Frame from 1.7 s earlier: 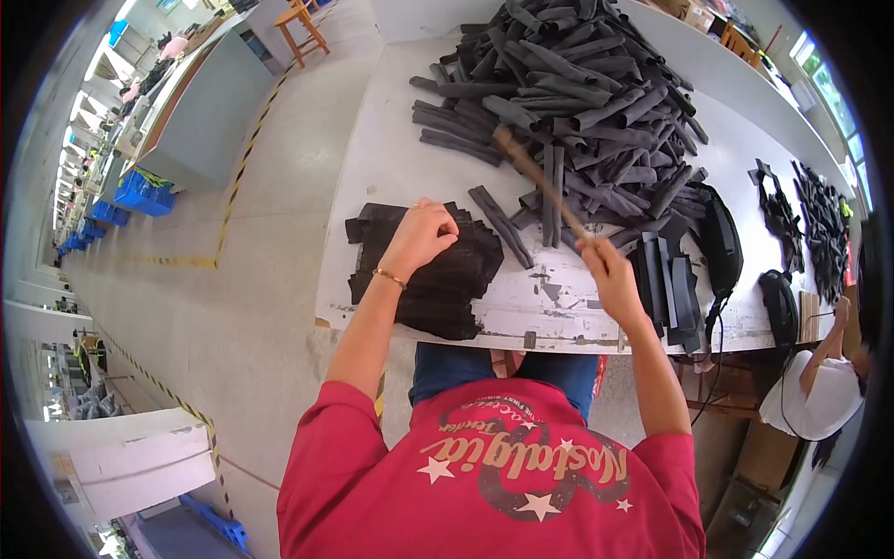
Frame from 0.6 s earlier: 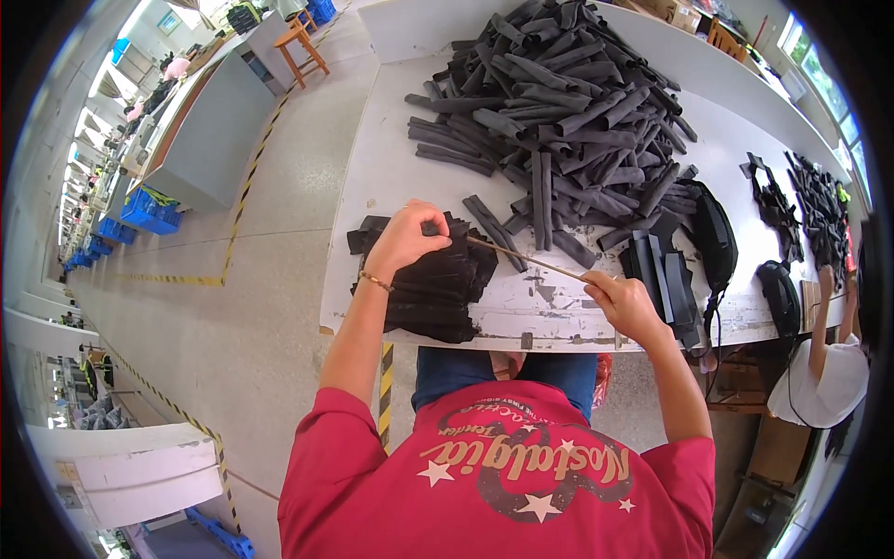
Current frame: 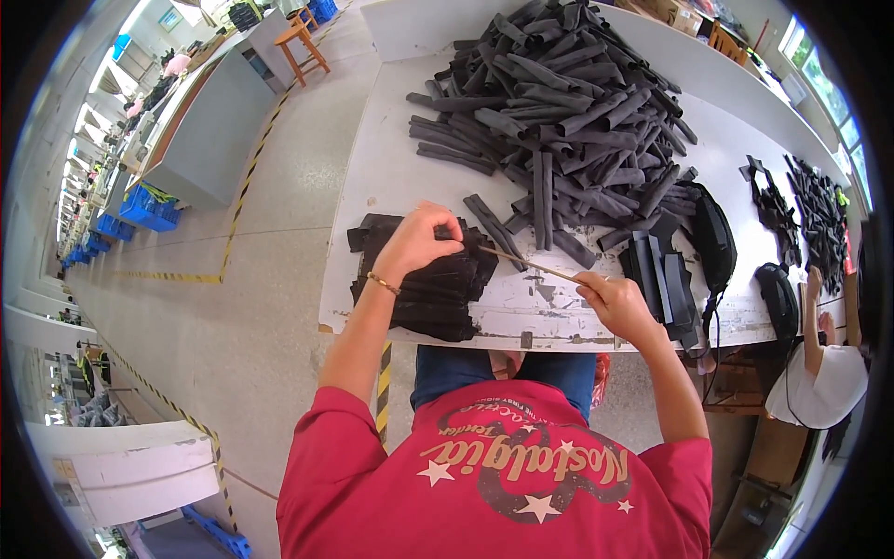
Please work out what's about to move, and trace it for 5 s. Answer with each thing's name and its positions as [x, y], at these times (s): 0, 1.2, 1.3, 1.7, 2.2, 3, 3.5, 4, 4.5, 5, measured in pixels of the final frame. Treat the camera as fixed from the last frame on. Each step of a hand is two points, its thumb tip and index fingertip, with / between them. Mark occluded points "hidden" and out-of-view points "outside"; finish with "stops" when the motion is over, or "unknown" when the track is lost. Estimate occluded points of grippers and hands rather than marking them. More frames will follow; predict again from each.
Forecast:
wooden stick: [528, 264] [495, 316] [504, 310] [517, 309] [529, 241] [671, 38] [647, 35] [530, 214] [526, 261] [528, 276]
stack of flat black fabric pieces: [425, 279] [425, 279] [425, 279] [425, 279] [425, 279] [425, 279] [425, 279] [419, 271] [408, 253] [405, 251]
dark grey fabric tube: [440, 235] [462, 271] [472, 263] [483, 255] [510, 269] [593, 124] [592, 95] [574, 105] stops
left hand: [459, 247]/[454, 239] [432, 213]/[447, 219] [436, 207]/[457, 211] [468, 232]/[488, 244] [474, 218]/[482, 228] [550, 336]/[551, 354] [445, 290]/[446, 281] [445, 327]/[446, 318] [454, 273]/[447, 261] [448, 271]/[447, 265]
right hand: [582, 291]/[582, 278] [525, 365]/[524, 369] [544, 371]/[542, 379] [549, 354]/[545, 367] [542, 326]/[551, 301] [644, 88]/[643, 115] [626, 62]/[620, 60] [573, 276]/[567, 269] [577, 306]/[571, 299] [586, 306]/[584, 297]

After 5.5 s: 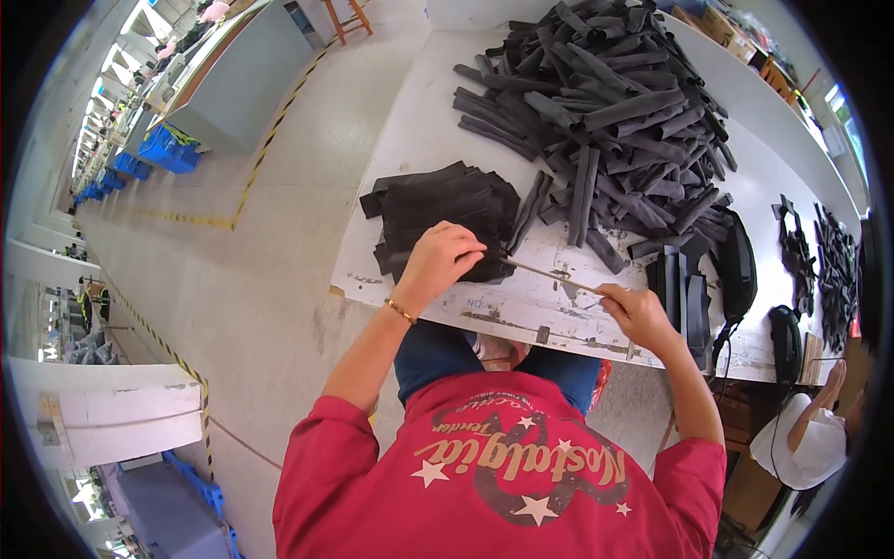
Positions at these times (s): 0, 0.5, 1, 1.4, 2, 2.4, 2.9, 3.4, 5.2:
wooden stick: [548, 274] [482, 261] [504, 306] [519, 298] [444, 282] [584, 176] [603, 153] [558, 263] [530, 299]
dark grey fabric tube: [458, 252] [476, 261] [469, 266] [488, 253] [502, 280] [550, 288] [606, 227] stops
dark grey fabric tube: hidden hidden hidden hidden hidden hidden hidden [455, 247] [511, 269]
left hand: [480, 255]/[480, 249] [471, 239]/[487, 233] [460, 219]/[474, 232] [485, 229]/[510, 239] [477, 221]/[486, 231] [553, 288]/[562, 282] [492, 262]/[491, 254] [470, 259]/[464, 252] [472, 228]/[503, 227]
right hand: [606, 304]/[602, 291] [518, 312]/[520, 328] [529, 355]/[529, 364] [552, 360]/[551, 372] [509, 322]/[509, 304] [565, 271]/[557, 285] [620, 232]/[629, 216] [619, 299]/[614, 287] [554, 355]/[550, 353]

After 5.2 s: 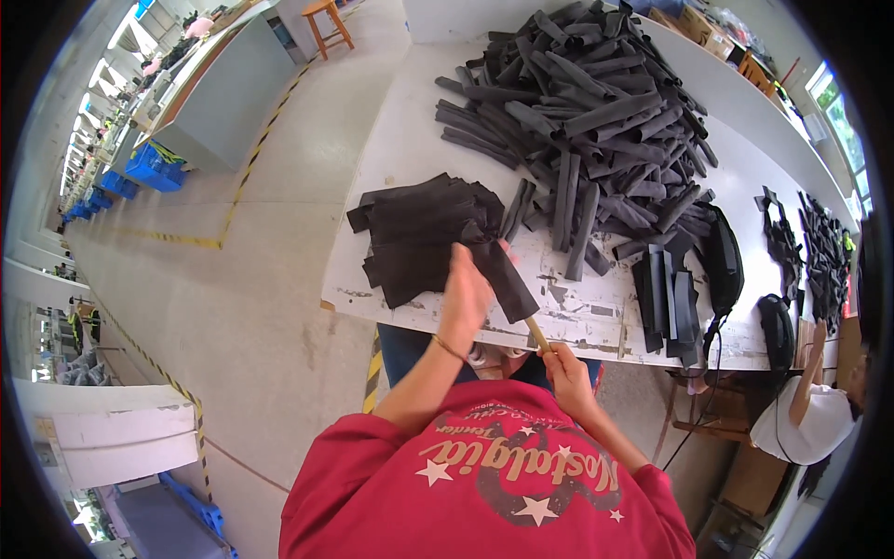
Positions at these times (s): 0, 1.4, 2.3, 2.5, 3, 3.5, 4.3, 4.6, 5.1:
wooden stick: [520, 305] [537, 205] [674, 156] [619, 154] [549, 182] [595, 165] [538, 266] [538, 271] [525, 279]
dark grey fabric tube: [500, 275] [496, 264] [582, 239] [561, 280] [529, 291] [589, 217] [605, 262] stops
left hand: [460, 237]/[490, 235] [440, 221]/[455, 224] [534, 346]/[530, 362] [518, 265]/[529, 268] [528, 239]/[533, 256] [468, 272]/[467, 266] [463, 256]/[457, 239] [462, 265]/[458, 254] [446, 264]/[447, 258]
right hand: [547, 358]/[543, 357] [532, 298]/[541, 291] [615, 215]/[611, 216] [594, 238]/[589, 240] [548, 272]/[543, 273] [616, 242]/[614, 229] [588, 305]/[588, 298] [587, 308]/[587, 303] [584, 313]/[584, 306]

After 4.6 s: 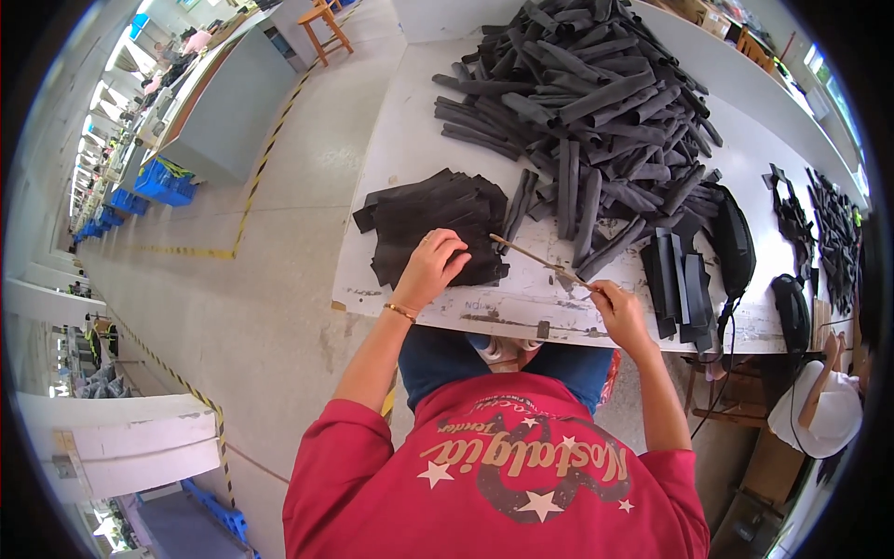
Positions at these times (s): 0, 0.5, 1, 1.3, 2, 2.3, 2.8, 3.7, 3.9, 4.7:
wooden stick: [543, 261] [531, 269] [517, 272] [483, 260] [497, 319] [528, 292] [529, 358] [641, 172] [702, 170] [576, 180]
dark grey fabric tube: [450, 254] [447, 257] [457, 256] [480, 258] [454, 265] [490, 245] [453, 261] [573, 268] [604, 241] [561, 280]
left hand: [467, 260]/[462, 249] [450, 259]/[451, 254] [485, 267]/[487, 260] [455, 230]/[435, 210] [420, 205]/[437, 210] [399, 216]/[415, 214] [414, 193]/[430, 196] [572, 305]/[570, 323] [564, 344]/[554, 363] [536, 239]/[540, 249]
right hand: [595, 296]/[595, 290] [592, 301]/[591, 294] [567, 292]/[564, 278] [529, 305]/[523, 293] [540, 366]/[535, 368] [564, 354]/[558, 357] [572, 397]/[569, 401] [592, 249]/[594, 252] [632, 219]/[631, 224] [572, 258]/[568, 254]

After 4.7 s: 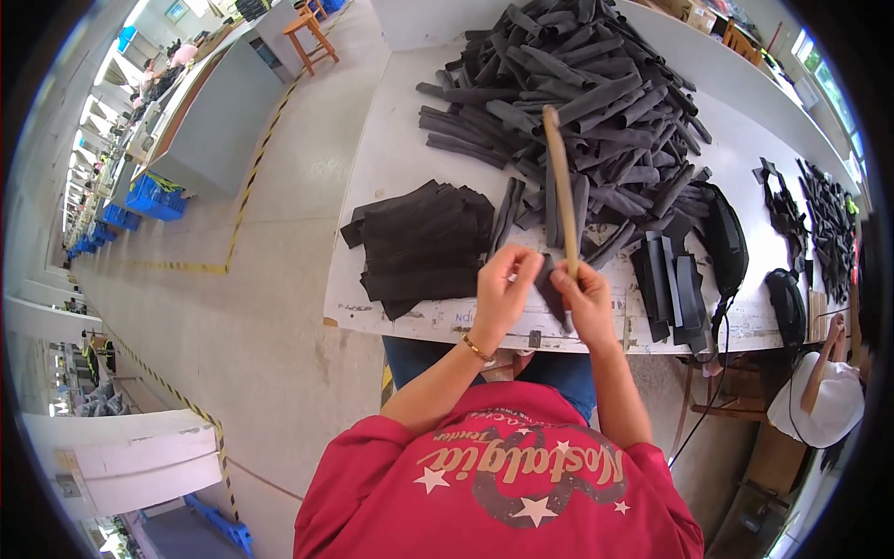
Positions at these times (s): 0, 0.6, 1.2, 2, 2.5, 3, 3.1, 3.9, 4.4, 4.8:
wooden stick: [563, 189] [581, 222] [520, 283] [481, 262] [494, 306] [522, 301] [524, 235] [663, 136] [574, 168] [535, 156]
dark grey fabric tube: [550, 291] [589, 234] stops
dark grey fabric tube: hidden hidden [429, 283] [467, 259] [465, 278] [477, 264] [491, 275] [565, 249] [514, 299] [509, 243]
left hand: [524, 251]/[529, 260] [453, 285]/[450, 279] [453, 283]/[449, 276] [471, 256]/[487, 250] [456, 234]/[469, 247] [420, 218]/[434, 229] [430, 222]/[445, 235] [546, 351]/[546, 370] [520, 246]/[532, 250] [470, 222]/[482, 229]
right hand: [561, 268]/[557, 263] [611, 284]/[610, 278] [577, 300]/[577, 289] [512, 317]/[511, 323] [523, 359]/[520, 361] [546, 341]/[557, 331] [522, 302]/[533, 291] [606, 187]/[594, 194] [547, 242]/[540, 258] [557, 226]/[551, 230]

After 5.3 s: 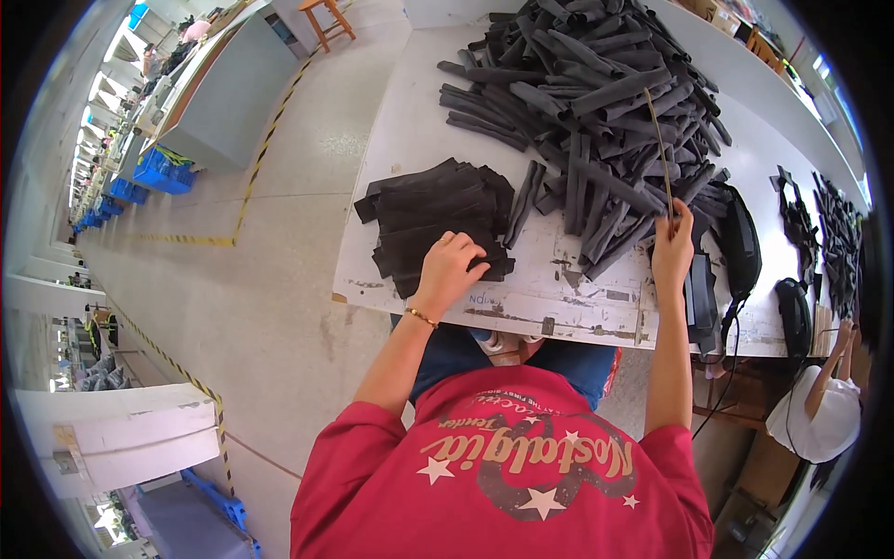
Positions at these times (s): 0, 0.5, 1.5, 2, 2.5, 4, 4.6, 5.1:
wooden stick: [661, 151] [579, 268] [512, 233] [506, 286] [539, 290] [648, 113] [643, 149] [598, 160]
dark grey fabric tube: [619, 187] [566, 279] [566, 279] [566, 279] [566, 279] [566, 279] hidden hidden
dark grey fabric tube: hidden [452, 248] [512, 241] [488, 247] [515, 247] [588, 249] [566, 276] [546, 261]
left hand: [483, 263]/[479, 257] [463, 257]/[455, 248] [492, 229]/[514, 231] [472, 204]/[483, 219] [486, 214]/[522, 224] [540, 264]/[546, 270] [526, 229]/[535, 230] [551, 240]/[555, 240]
right hand: [661, 217]/[676, 201] [644, 296]/[638, 277] [531, 299]/[530, 289] [530, 336]/[524, 333] [563, 345]/[555, 350] [622, 197]/[612, 199] [597, 230]/[593, 234] [574, 239]/[569, 248]

